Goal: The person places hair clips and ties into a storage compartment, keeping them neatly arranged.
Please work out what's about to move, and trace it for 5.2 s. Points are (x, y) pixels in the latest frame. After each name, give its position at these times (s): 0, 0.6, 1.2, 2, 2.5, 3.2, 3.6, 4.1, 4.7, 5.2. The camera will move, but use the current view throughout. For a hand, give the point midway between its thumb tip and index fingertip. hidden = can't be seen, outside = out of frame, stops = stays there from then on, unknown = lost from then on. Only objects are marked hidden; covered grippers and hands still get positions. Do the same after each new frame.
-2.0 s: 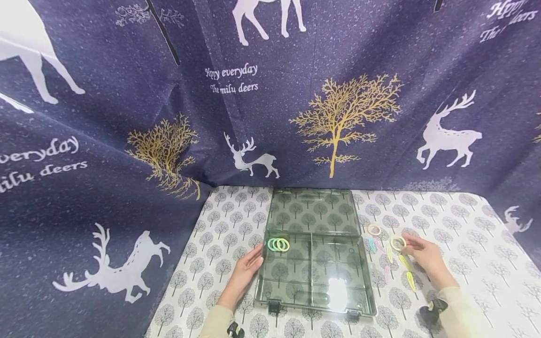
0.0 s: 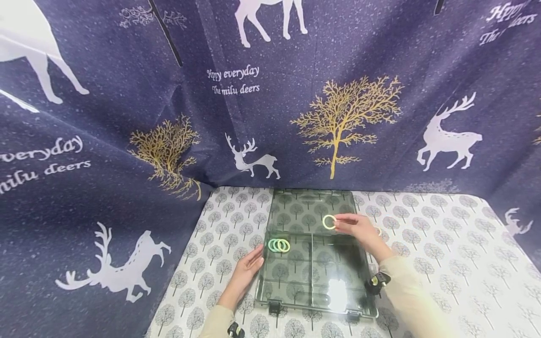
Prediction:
pale yellow hair tie: (330, 222) (303, 229) (287, 239) (286, 244) stops
right hand: (335, 222) (307, 229) (291, 238) (290, 243) (291, 243) (290, 241) (302, 232) (329, 220) (369, 214) (381, 227)

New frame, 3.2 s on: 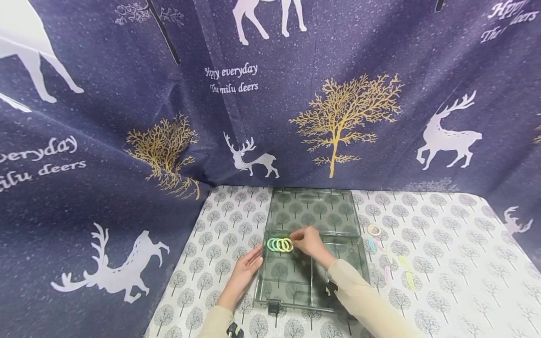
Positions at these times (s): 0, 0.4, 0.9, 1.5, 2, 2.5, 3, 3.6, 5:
peach hair tie: (374, 230) (374, 230) (374, 230) (374, 230) (374, 230) (374, 230) (374, 231) (370, 230) (332, 219)
right hand: (290, 241) (301, 231) (329, 219) (368, 214) (381, 226) (378, 230) (376, 231) (376, 230) (336, 219)

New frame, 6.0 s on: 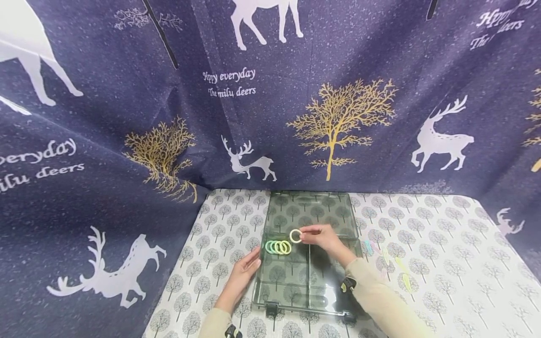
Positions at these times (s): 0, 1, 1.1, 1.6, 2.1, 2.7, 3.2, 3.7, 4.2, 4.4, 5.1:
peach hair tie: (296, 236) (287, 243) (287, 244) (287, 246) (289, 247) stops
right hand: (300, 235) (289, 242) (289, 243) (290, 244) (290, 243) (303, 234) (332, 227) (369, 228) (376, 241) stops

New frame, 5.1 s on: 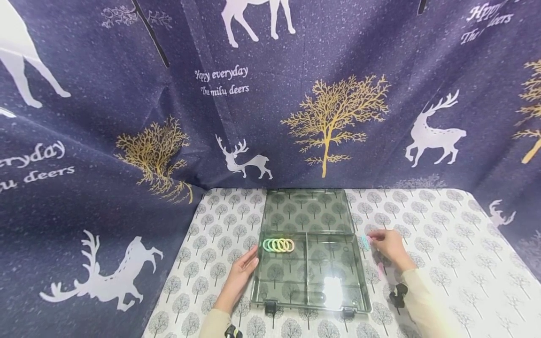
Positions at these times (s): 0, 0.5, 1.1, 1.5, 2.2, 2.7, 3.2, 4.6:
pink hair clip: (370, 239) (369, 232) (347, 227) (327, 232) (311, 243) stops
right hand: (371, 240) (372, 233) (350, 225) (328, 232) (312, 244) (310, 247) (310, 247) (315, 245)

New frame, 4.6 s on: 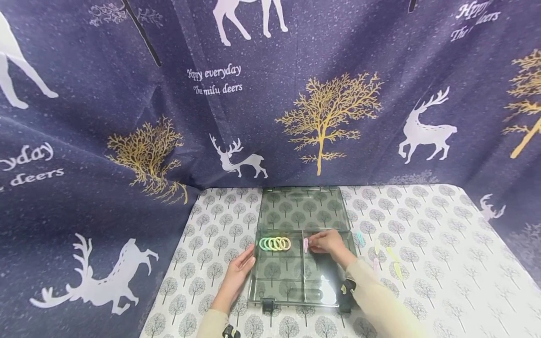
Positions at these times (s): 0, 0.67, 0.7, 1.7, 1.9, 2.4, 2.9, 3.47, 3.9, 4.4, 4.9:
turquoise hair clip: (360, 239) hidden hidden (360, 237) (360, 237) (360, 236) (359, 231) (343, 225) (325, 235) (316, 241) (311, 245)
right hand: (311, 243) (346, 224) (348, 223) (362, 238) (362, 239) (364, 237) (361, 226) (345, 223) (327, 234) (318, 242) (313, 246)

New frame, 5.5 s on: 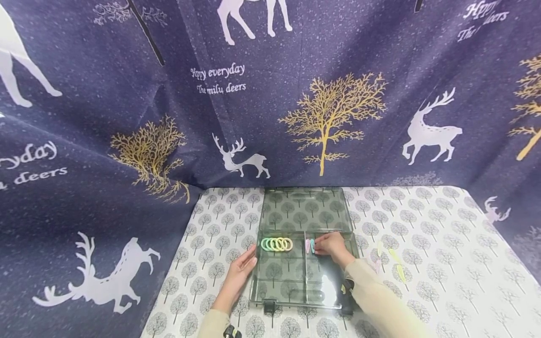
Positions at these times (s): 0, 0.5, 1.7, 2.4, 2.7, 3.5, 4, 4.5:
right hand: (314, 246) (315, 247) (334, 232) (379, 235) (386, 242) (383, 249) (382, 247) (378, 237)

